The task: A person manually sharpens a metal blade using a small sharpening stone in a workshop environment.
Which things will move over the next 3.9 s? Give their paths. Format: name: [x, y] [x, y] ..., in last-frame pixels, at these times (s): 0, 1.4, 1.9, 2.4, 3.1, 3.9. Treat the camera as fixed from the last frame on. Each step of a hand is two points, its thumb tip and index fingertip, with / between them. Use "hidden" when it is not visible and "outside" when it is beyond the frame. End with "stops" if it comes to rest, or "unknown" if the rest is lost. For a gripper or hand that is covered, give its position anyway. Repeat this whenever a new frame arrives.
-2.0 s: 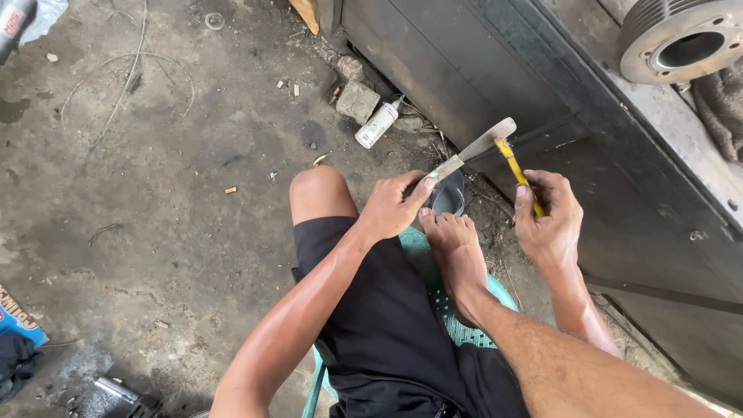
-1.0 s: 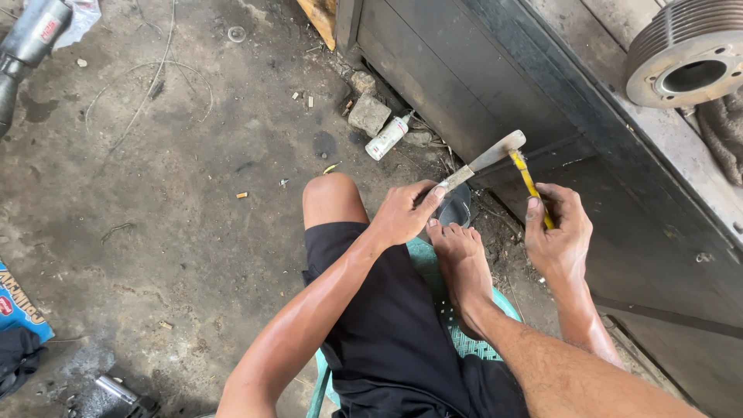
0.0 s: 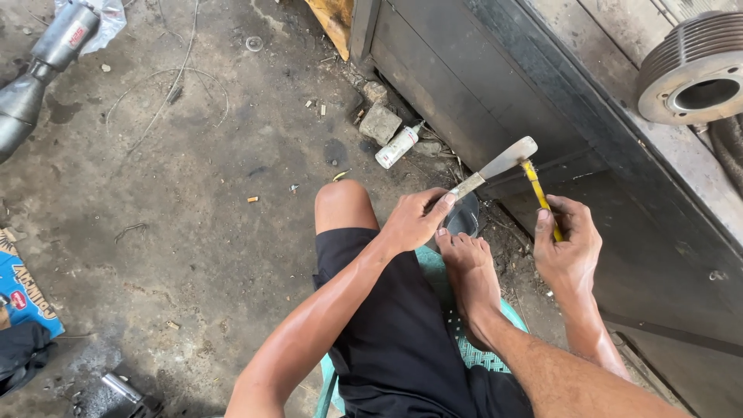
metal scraper blade: [481, 176] [481, 176] [480, 176] [478, 175] [478, 177] [455, 184]
small yellow-handled tool: [541, 197] [532, 198] [533, 197] [533, 196] [537, 194] [479, 200]
left hand: [452, 197]/[457, 198] [450, 192]/[460, 207] [449, 193]/[456, 207] [448, 193]/[452, 211] [448, 194]/[454, 211] [429, 214]/[443, 209]
right hand: [548, 211]/[550, 200] [538, 214]/[543, 202] [539, 212]/[544, 203] [539, 210]/[544, 205] [543, 210]/[547, 199] [475, 214]/[477, 200]

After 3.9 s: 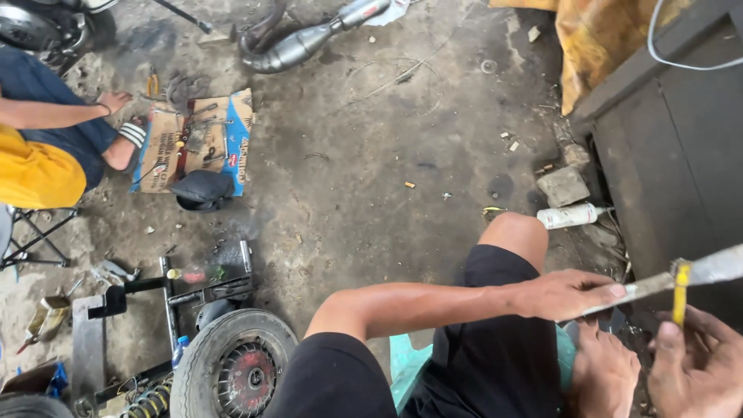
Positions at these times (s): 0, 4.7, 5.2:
left hand: [624, 288]/[626, 296] [653, 286]/[661, 299] [648, 284]/[657, 300]

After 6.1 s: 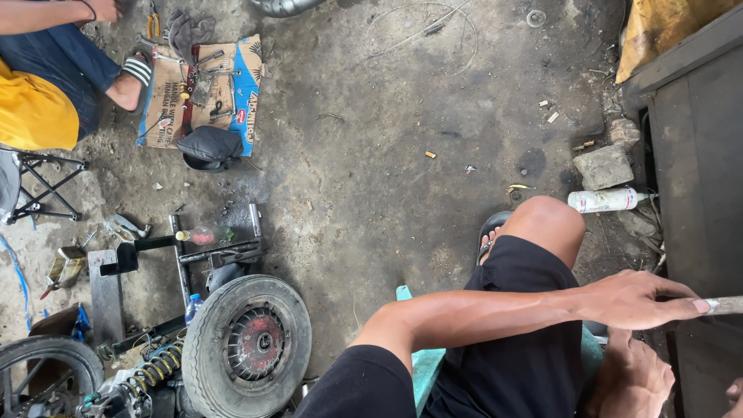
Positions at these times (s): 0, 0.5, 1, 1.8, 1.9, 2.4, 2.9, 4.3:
left hand: [706, 302]/[706, 312] [710, 306]/[710, 313] [705, 297]/[706, 308] [717, 310]/[720, 316] [717, 308]/[719, 316] [714, 312]/[717, 316] [714, 311]/[718, 319] [710, 310]/[713, 315]
right hand: [599, 382]/[617, 337] [600, 383]/[619, 335] [601, 402]/[622, 332] [613, 352]/[626, 325] [611, 355]/[625, 329] [601, 363]/[615, 335] [599, 370]/[615, 336] [599, 379]/[621, 337]

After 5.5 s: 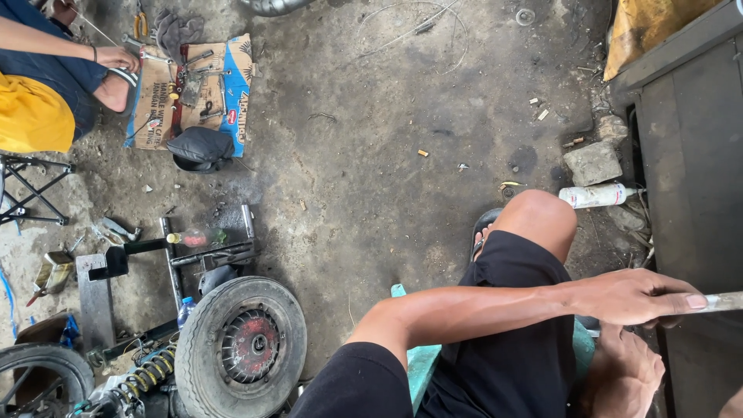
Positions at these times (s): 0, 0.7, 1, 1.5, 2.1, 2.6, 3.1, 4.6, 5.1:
left hand: [699, 301]/[706, 317] [701, 303]/[705, 321] [704, 303]/[703, 326] [706, 303]/[687, 329] [706, 302]/[683, 330] [708, 302]/[676, 328] [708, 301]/[684, 328] stops

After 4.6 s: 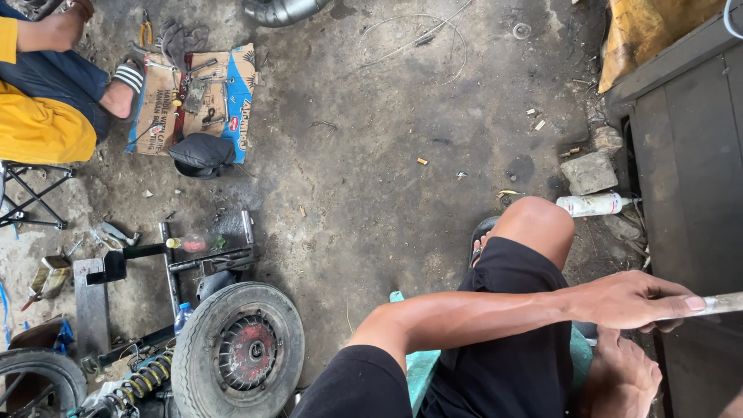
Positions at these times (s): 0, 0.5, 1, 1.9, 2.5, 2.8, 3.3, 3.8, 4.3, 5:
metal scraper blade: [729, 303] [731, 300] [732, 298] outside [726, 301] [715, 302] [715, 316] outside outside outside
left hand: [702, 302]/[678, 332] [704, 300]/[677, 330] [704, 299]/[672, 328] [685, 296]/[687, 308] [668, 301]/[659, 324] [660, 300]/[661, 312] [662, 310]/[636, 325] outside outside [703, 404]/outside
right hand: [594, 352]/[612, 330] [591, 365]/[613, 323] [594, 355]/[615, 327] [630, 350]/[632, 347] outside outside outside outside outside outside

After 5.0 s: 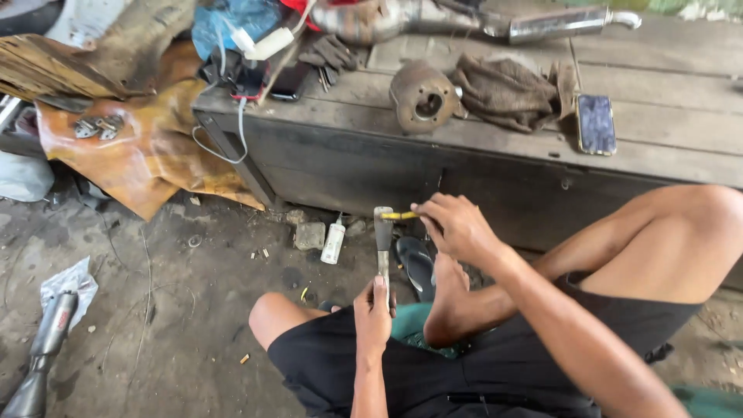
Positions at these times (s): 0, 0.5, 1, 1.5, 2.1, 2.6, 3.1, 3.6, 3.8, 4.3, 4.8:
small yellow-handled tool: [409, 215] [415, 202] [410, 211] [402, 214] [412, 206] [412, 207] [415, 201] [411, 207] stops
left hand: [379, 273]/[391, 299] [381, 268]/[395, 293] [382, 266]/[397, 293] [383, 268]/[397, 291] [386, 267]/[398, 292] [387, 268]/[399, 287] stops

